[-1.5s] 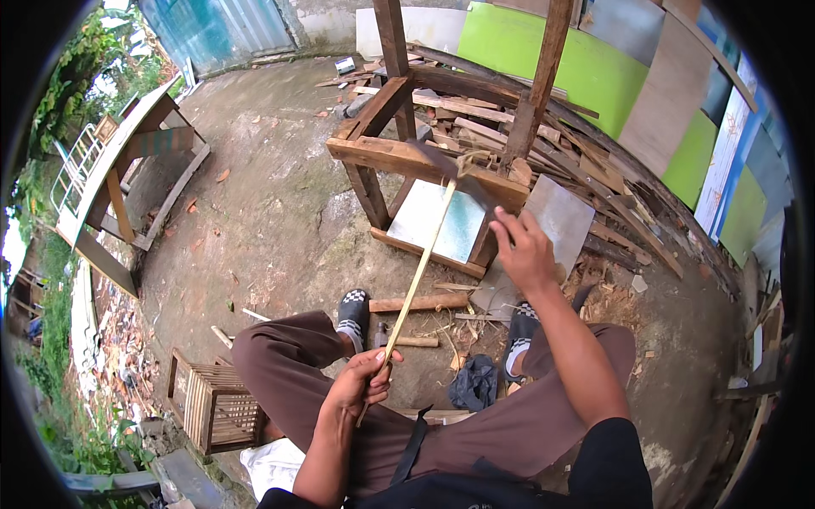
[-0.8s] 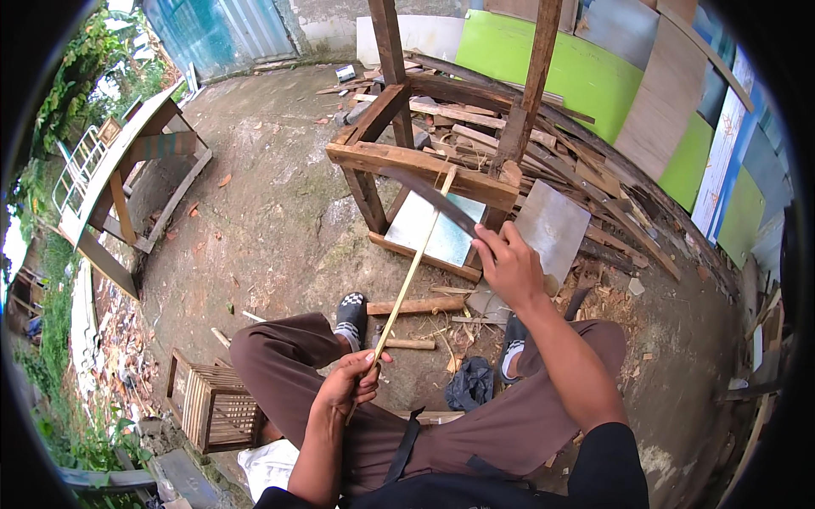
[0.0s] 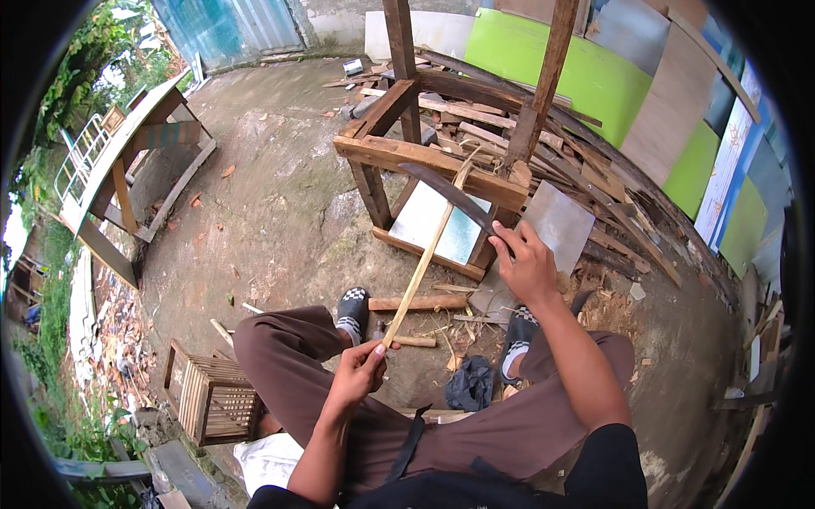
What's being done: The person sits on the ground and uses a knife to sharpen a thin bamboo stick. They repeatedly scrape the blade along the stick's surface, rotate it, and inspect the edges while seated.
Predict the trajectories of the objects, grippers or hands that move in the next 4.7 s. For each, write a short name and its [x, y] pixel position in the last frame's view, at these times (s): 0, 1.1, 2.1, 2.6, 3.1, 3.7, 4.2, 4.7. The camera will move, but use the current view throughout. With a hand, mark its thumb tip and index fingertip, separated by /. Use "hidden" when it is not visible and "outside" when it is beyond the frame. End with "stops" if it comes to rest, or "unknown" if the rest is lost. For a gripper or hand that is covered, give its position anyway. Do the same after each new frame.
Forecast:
thin bamboo stick: [415, 281] [416, 281] [411, 285] [410, 292] [411, 292] [415, 291] [418, 291] [298, 322]
long knife with wooden handle: [474, 210] [448, 244] [495, 192] [476, 202] [447, 239] [466, 206] [476, 202] [480, 220]
left hand: [382, 347]/[399, 348] [389, 346]/[399, 347] [376, 358]/[392, 356] [378, 364]/[395, 363] [377, 368]/[394, 368] [380, 360]/[399, 359] [379, 364]/[394, 346] [204, 328]/[279, 333]
right hand: [491, 246]/[492, 231] [480, 264]/[481, 246] [511, 223]/[514, 209] [494, 233]/[497, 222] [472, 260]/[472, 243] [492, 230]/[495, 218] [496, 231]/[500, 220] [492, 241]/[490, 245]

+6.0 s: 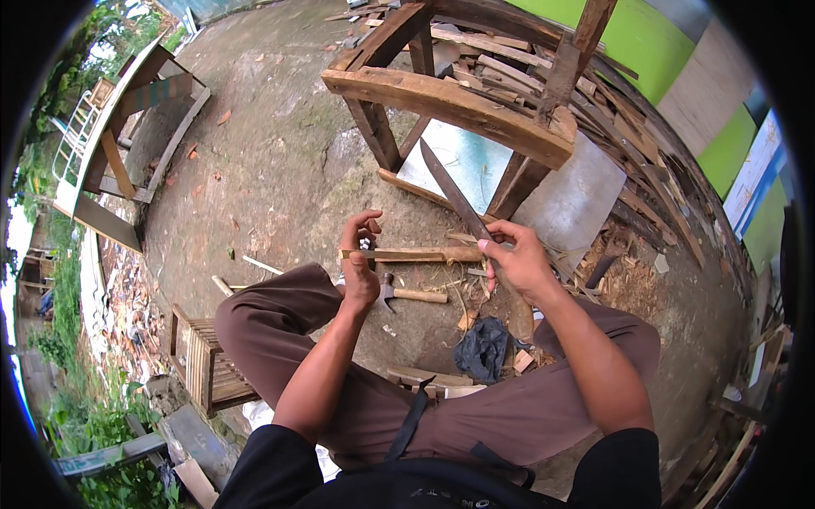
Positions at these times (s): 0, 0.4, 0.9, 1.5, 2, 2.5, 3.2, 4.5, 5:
thin bamboo stick: [397, 253] [409, 253] [414, 244] [398, 228] stops
long knife with wooden handle: [471, 221] [480, 263] [450, 285] [438, 279] [432, 273] [430, 271] [429, 268] [438, 280] [427, 266]
left hand: [354, 254]/[378, 216] [362, 218]/[385, 257] [355, 206]/[389, 250] [344, 192]/[362, 236] [354, 198]/[371, 244] [347, 202]/[368, 247] [349, 202]/[370, 245] [340, 205]/[367, 244] [337, 196]/[366, 233]
right hand: [480, 242]/[480, 240] [479, 271]/[475, 261] [453, 298]/[452, 291] [443, 299]/[443, 290] [438, 301]/[435, 295] [435, 301]/[436, 287] [433, 297]/[435, 284] [439, 301]/[438, 298] [434, 291]/[431, 290]

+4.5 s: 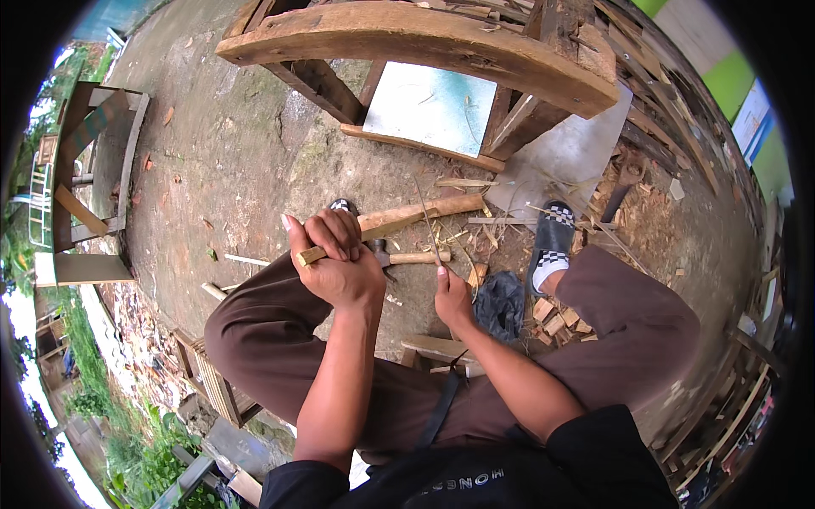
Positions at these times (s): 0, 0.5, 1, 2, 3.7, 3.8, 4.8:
thin bamboo stick: [373, 232] [372, 229] [384, 244] [356, 229] [356, 232] [355, 231] [363, 228]
long knife with wooden handle: [434, 243] [419, 231] [413, 236] [413, 218] [422, 231] [421, 226] [430, 222]
left hand: [282, 218]/[331, 261] [272, 214]/[324, 250] [279, 221]/[330, 288] [248, 212]/[294, 270] stops
right hand: [440, 268]/[439, 263] [432, 262]/[429, 257] [432, 263]/[429, 280] [426, 243]/[426, 257] [430, 253]/[428, 268] [429, 254]/[428, 269] [436, 251]/[436, 263]

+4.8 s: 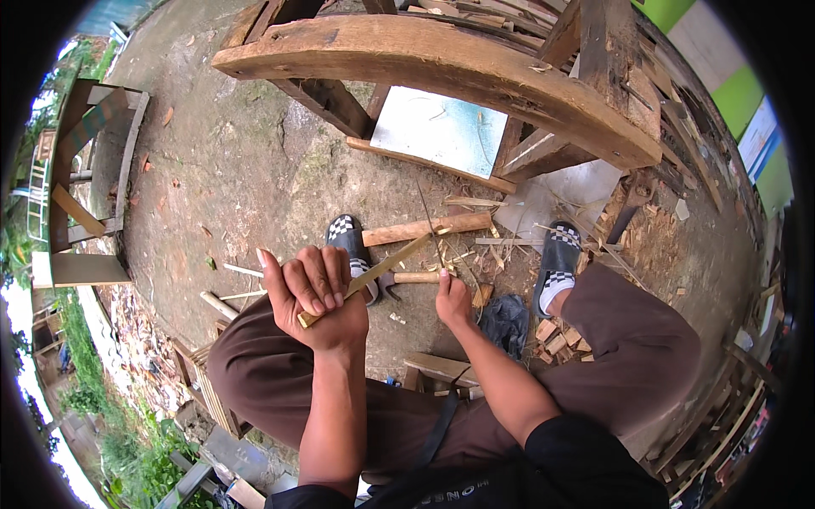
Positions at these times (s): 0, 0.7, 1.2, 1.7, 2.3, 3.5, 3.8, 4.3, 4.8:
thin bamboo stick: [376, 271] [369, 275] [374, 274] [367, 287] [356, 317] [391, 293] [388, 289] [393, 282] [367, 276]
long knife with wooden handle: [436, 242] [426, 258] [452, 264] [450, 258] [486, 267] [444, 272] [431, 265] [452, 269] [450, 263]
left hand: [253, 256]/[307, 316] [253, 257]/[305, 316] [252, 253]/[304, 312] [238, 281]/[305, 310] [269, 286]/[334, 307] [295, 286]/[349, 324] [294, 282]/[350, 325] [294, 274]/[348, 319] [264, 265]/[322, 306]
right hand: [441, 272]/[440, 284] [436, 283]/[436, 292] [451, 283]/[450, 299] [455, 280]/[451, 302] [501, 305]/[490, 335] [447, 298]/[444, 310] [445, 298]/[441, 312] [453, 290]/[451, 311] [457, 291]/[452, 310]

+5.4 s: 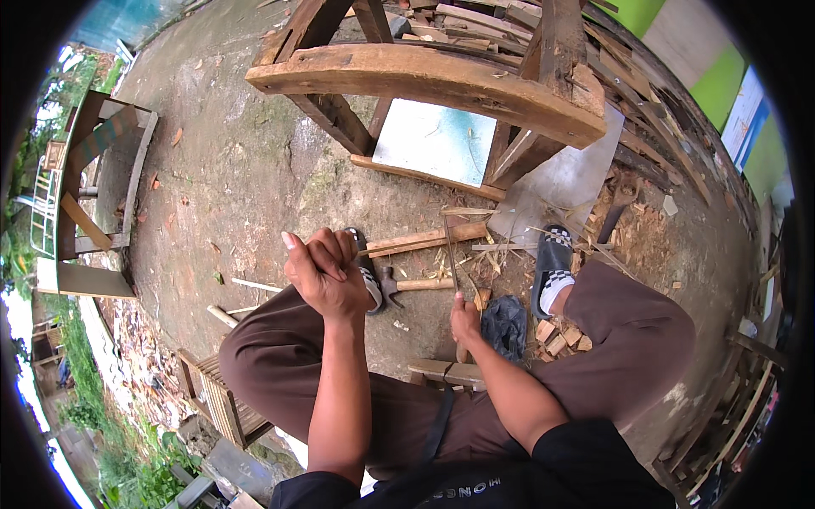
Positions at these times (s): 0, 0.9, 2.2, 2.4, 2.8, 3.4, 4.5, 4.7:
thin bamboo stick: [382, 252] [387, 251] [367, 285] [375, 288] [388, 294] [399, 286] [406, 280] [398, 285]
long knife with wooden handle: [453, 267] [456, 274] [458, 256] [455, 276] [421, 275] [406, 277] [427, 268] [417, 268]
left hand: [281, 237]/[329, 278] [292, 236]/[337, 278] [275, 245]/[320, 242] [298, 242]/[340, 238] [297, 245]/[347, 250] [291, 262]/[347, 281] [300, 259]/[351, 282] [292, 256]/[344, 277]
right hand: [453, 292]/[450, 314] [458, 293]/[455, 311] [477, 293]/[459, 306] [471, 311]/[453, 321] [444, 314]/[429, 321] [430, 319]/[430, 334] [437, 303]/[439, 324] [434, 304]/[436, 318]

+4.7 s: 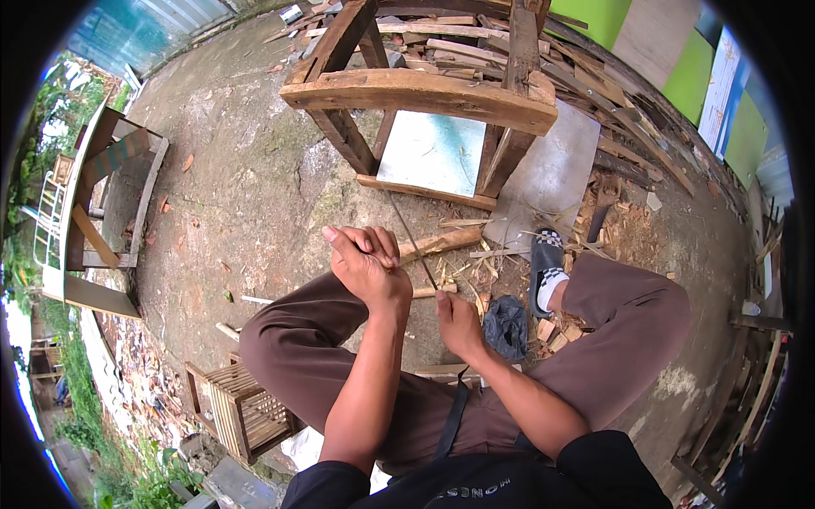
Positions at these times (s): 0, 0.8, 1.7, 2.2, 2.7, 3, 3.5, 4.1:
thin bamboo stick: [409, 253] [408, 254] [404, 252] [405, 243] [399, 250] [398, 249] [396, 245] [386, 246]
long knife with wooden handle: [423, 262] [451, 269] [410, 262] [424, 260] [414, 260] [421, 258] [428, 262] [399, 263]
left hand: [320, 229]/[364, 248] [318, 229]/[361, 247] [316, 227]/[359, 250] [314, 227]/[358, 249] [301, 226]/[343, 246] [301, 228]/[342, 246] [301, 226]/[344, 245] [293, 228]/[334, 247]
right hand: [440, 292]/[442, 310] [456, 290]/[455, 315] [431, 295]/[432, 310] [437, 291]/[438, 307] [429, 290]/[429, 302] [434, 287]/[436, 301] [434, 287]/[434, 300] [423, 286]/[427, 300]

